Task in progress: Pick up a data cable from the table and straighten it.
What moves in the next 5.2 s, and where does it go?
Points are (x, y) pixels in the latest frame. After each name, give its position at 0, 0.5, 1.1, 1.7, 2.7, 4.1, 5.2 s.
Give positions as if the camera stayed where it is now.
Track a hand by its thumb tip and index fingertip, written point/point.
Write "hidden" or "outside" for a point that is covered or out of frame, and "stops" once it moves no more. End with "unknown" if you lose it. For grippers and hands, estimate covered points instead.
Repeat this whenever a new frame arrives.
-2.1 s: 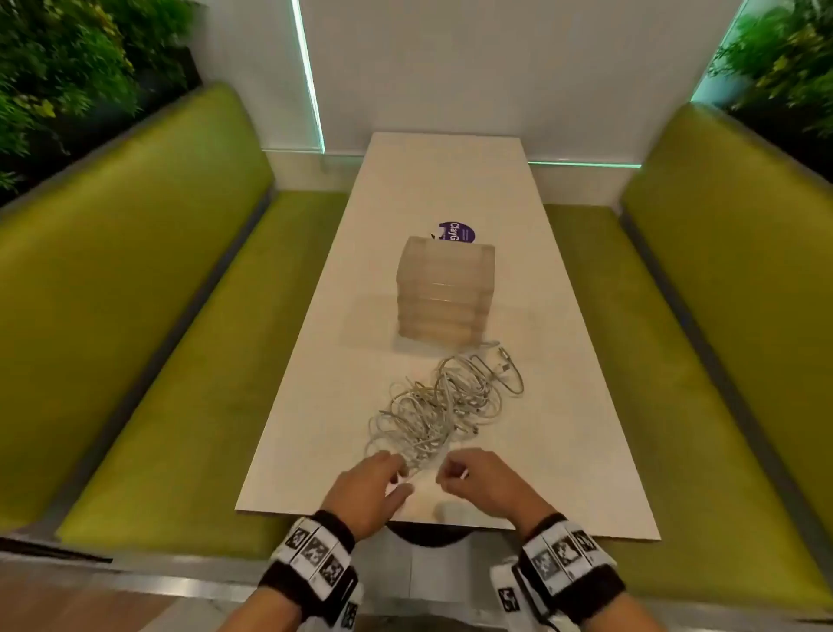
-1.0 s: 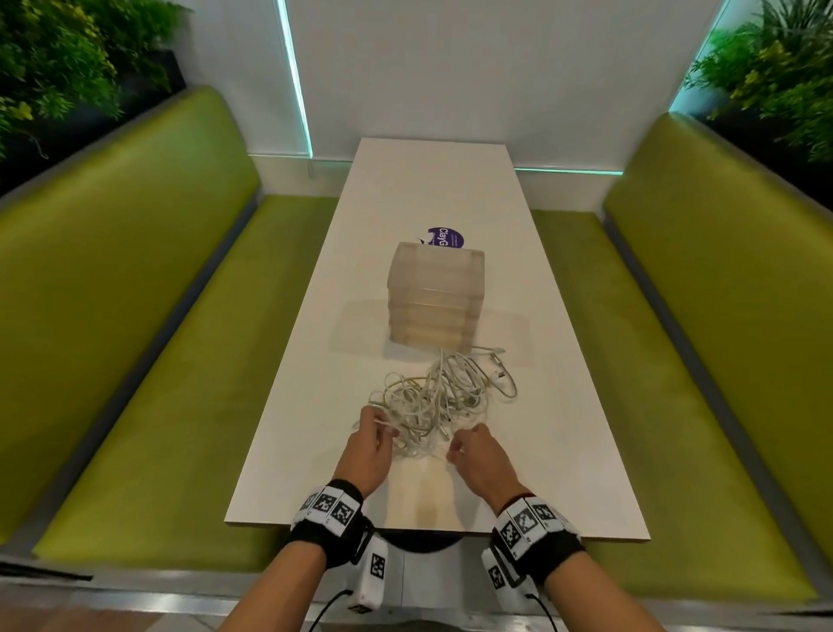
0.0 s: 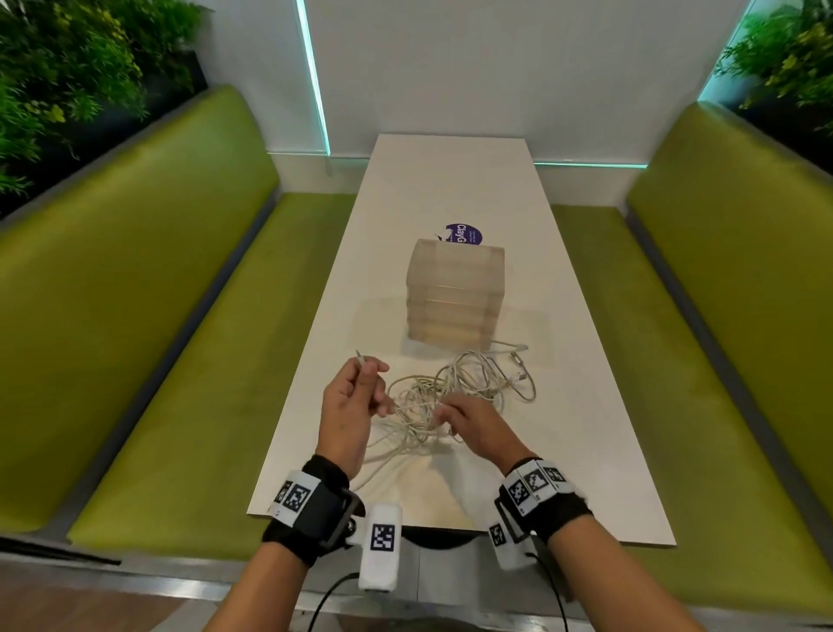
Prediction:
tangled bunch of white data cables: (449, 391) (454, 397) (439, 405) (454, 402) (454, 387) (448, 397) (455, 394)
white data cable: (370, 391) (404, 415) (383, 425) (401, 482) (453, 425) (372, 407) (404, 397)
left hand: (368, 363)/(385, 373) (397, 405)/(405, 417) (351, 376)/(359, 374) (413, 421)/(432, 430) (452, 422)/(453, 404) (344, 353)/(362, 362) (407, 382)/(401, 397)
right hand: (442, 408)/(441, 425) (450, 433)/(449, 448) (441, 548)/(431, 541) (414, 488)/(407, 479) (480, 435)/(482, 436) (431, 416)/(439, 428) (457, 406)/(455, 424)

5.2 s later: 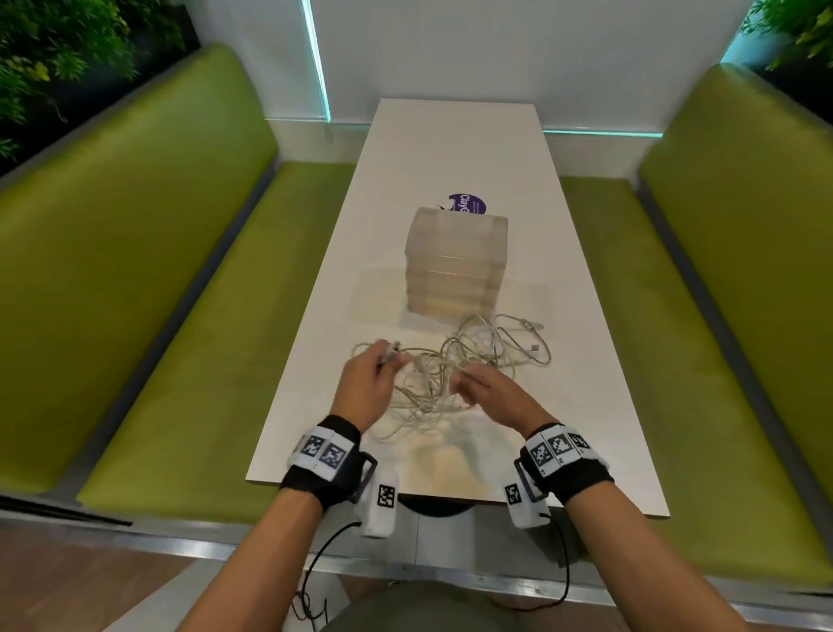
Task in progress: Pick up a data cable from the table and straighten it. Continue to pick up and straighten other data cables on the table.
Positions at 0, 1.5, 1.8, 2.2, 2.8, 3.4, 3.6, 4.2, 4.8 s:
white data cable: (401, 367) (437, 384) (431, 379) (316, 337) (402, 395) (416, 448) (410, 458) (389, 442) (396, 425)
left hand: (404, 353)/(397, 367) (453, 374)/(442, 392) (440, 373)/(437, 390) (333, 336)/(327, 355) (407, 398)/(394, 410) (404, 385)/(416, 388) (404, 367)/(418, 374) (389, 358)/(401, 368) (381, 364)/(401, 359)
right hand: (455, 377)/(453, 396) (459, 381)/(444, 383) (457, 378)/(449, 387) (477, 370)/(469, 375) (447, 398)/(445, 401) (429, 443)/(407, 391) (413, 477)/(404, 472) (422, 481)/(423, 458) (398, 457)/(399, 478)

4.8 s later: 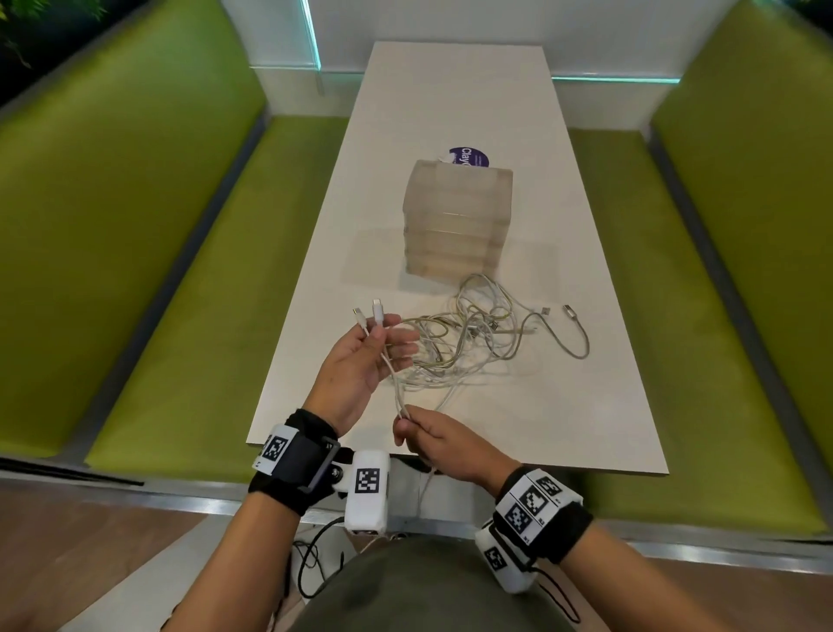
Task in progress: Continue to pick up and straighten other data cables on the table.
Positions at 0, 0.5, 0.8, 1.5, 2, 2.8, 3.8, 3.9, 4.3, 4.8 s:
tangled bunch of white data cables: (469, 331) (469, 331) (469, 331) (469, 331) (469, 331) (469, 331) (472, 329) (474, 324) (475, 309) (467, 321)
white data cable: (396, 388) (408, 391) (397, 403) (405, 390) (396, 391) (409, 397) (401, 394) (404, 391) (414, 388) (400, 389)
grey data cable: (582, 353) (582, 353) (582, 353) (582, 353) (582, 353) (582, 353) (577, 340) (556, 315) (423, 356) (403, 352)
left hand: (379, 326)/(400, 321) (412, 350)/(423, 339) (406, 359)/(412, 350) (412, 347)/(421, 327) (406, 330)/(426, 346) (424, 359)/(440, 383) (412, 337)/(431, 350) (412, 333)/(431, 344) (421, 319)/(442, 321) (389, 314)/(406, 321)
right hand: (398, 420)/(399, 440) (401, 422)/(406, 441) (445, 364)/(422, 385) (400, 395)/(404, 404) (423, 352)/(420, 339) (424, 346)/(419, 328) (584, 335)/(583, 336) (554, 308)/(557, 304) (429, 364)/(429, 354) (431, 352)/(437, 365)

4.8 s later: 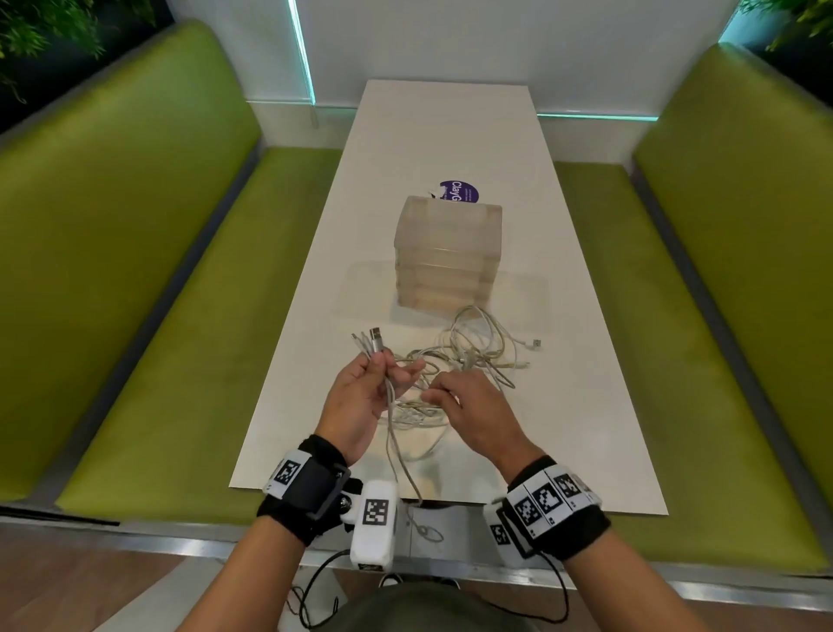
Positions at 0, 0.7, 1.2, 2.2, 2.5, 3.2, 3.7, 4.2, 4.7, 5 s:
tangled bunch of white data cables: (458, 362) (457, 365) (439, 379) (450, 373) (450, 374) (438, 376) (443, 370) (441, 373) (443, 365) (450, 360)
white data cable: (391, 433) (399, 448) (342, 424) (390, 424) (385, 431) (363, 421) (384, 419) (350, 390) (347, 386) (388, 414)
grey data cable: (393, 397) (424, 369) (368, 358) (426, 364) (428, 363) (398, 362) (414, 360) (379, 340) (378, 340) (420, 358)
left hand: (379, 354)/(396, 362) (430, 374)/(439, 371) (330, 342)/(346, 352) (442, 384)/(433, 381) (430, 370)/(431, 386) (403, 363)/(403, 365) (422, 356)/(410, 360) (379, 325)/(371, 331) (386, 321)/(378, 335) (432, 377)/(415, 390)
right hand: (423, 392)/(428, 404) (426, 363)/(424, 384) (447, 379)/(448, 396) (445, 371)/(444, 390) (442, 376)/(443, 395) (439, 378)/(433, 382) (434, 374)/(438, 375) (435, 370)/(431, 364) (444, 379)/(438, 370) (437, 378)/(422, 369)

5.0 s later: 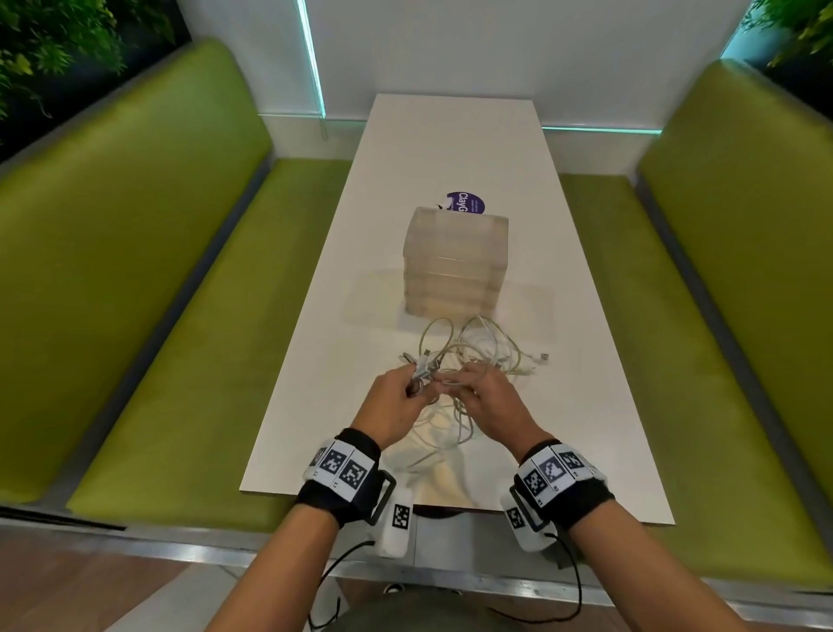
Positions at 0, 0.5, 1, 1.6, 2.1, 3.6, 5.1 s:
tangled bunch of white data cables: (458, 367) (464, 365) (461, 367) (465, 370) (470, 375) (476, 380) (476, 380)
white data cable: (397, 420) (350, 418) (389, 424) (374, 424) (341, 420) (352, 435) (367, 444)
grey data cable: (429, 365) (389, 338) (418, 374) (416, 356) (359, 341) (389, 430) (399, 446)
left hand: (440, 383)/(423, 396) (388, 329)/(386, 333) (430, 382)/(427, 384) (415, 372)/(420, 368) (361, 342)/(361, 345) (334, 338)/(349, 352) (365, 352)/(382, 356)
right hand: (445, 385)/(430, 376) (456, 386)/(453, 391) (435, 386)/(432, 393) (437, 396)/(437, 399) (453, 403)/(458, 373) (433, 492)/(427, 482) (442, 478)/(434, 486)

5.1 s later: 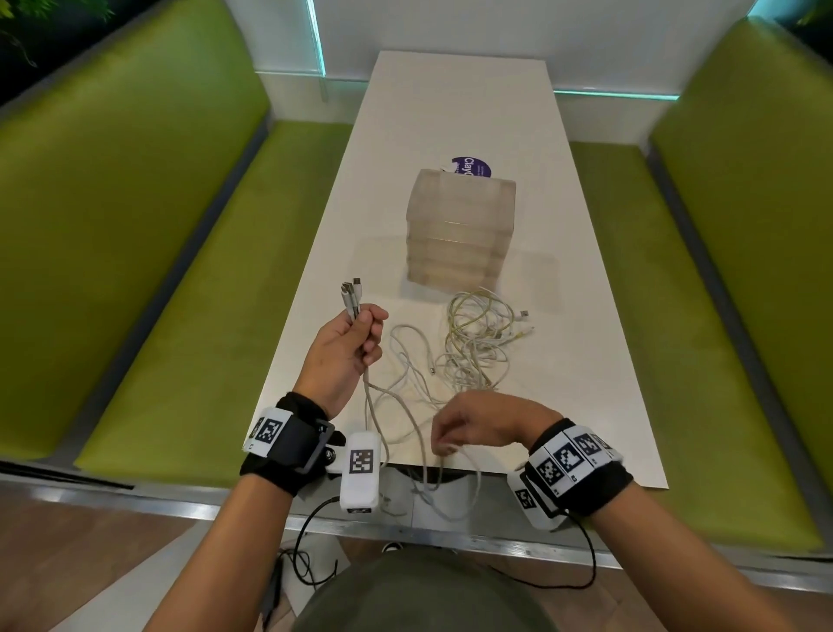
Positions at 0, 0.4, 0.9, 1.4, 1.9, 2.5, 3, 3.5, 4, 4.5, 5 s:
white data cable: (368, 404) (369, 405) (346, 411) (377, 407) (349, 395) (318, 374) (367, 407) (386, 414) (352, 409) (396, 405) (389, 404)
grey data cable: (401, 407) (412, 402) (385, 410) (398, 415) (378, 399) (336, 380) (379, 401) (405, 415) (374, 404) (402, 415) (401, 412)
left hand: (367, 314)/(384, 318) (369, 316)/(387, 319) (349, 329)/(367, 340) (381, 343)/(399, 346) (327, 321)/(348, 318) (276, 309)/(294, 299) (380, 327)/(396, 336) (405, 333)/(410, 359) (371, 324)/(383, 336) (428, 336)/(421, 356) (419, 335)/(420, 356)
right hand: (442, 440)/(435, 447) (449, 430)/(433, 431) (412, 420)/(412, 421) (427, 426)/(411, 425) (483, 444)/(477, 455) (522, 452)/(514, 457) (461, 379)/(457, 384) (451, 366)/(456, 375) (466, 350)/(456, 355) (438, 352)/(440, 365) (430, 357)/(420, 352)

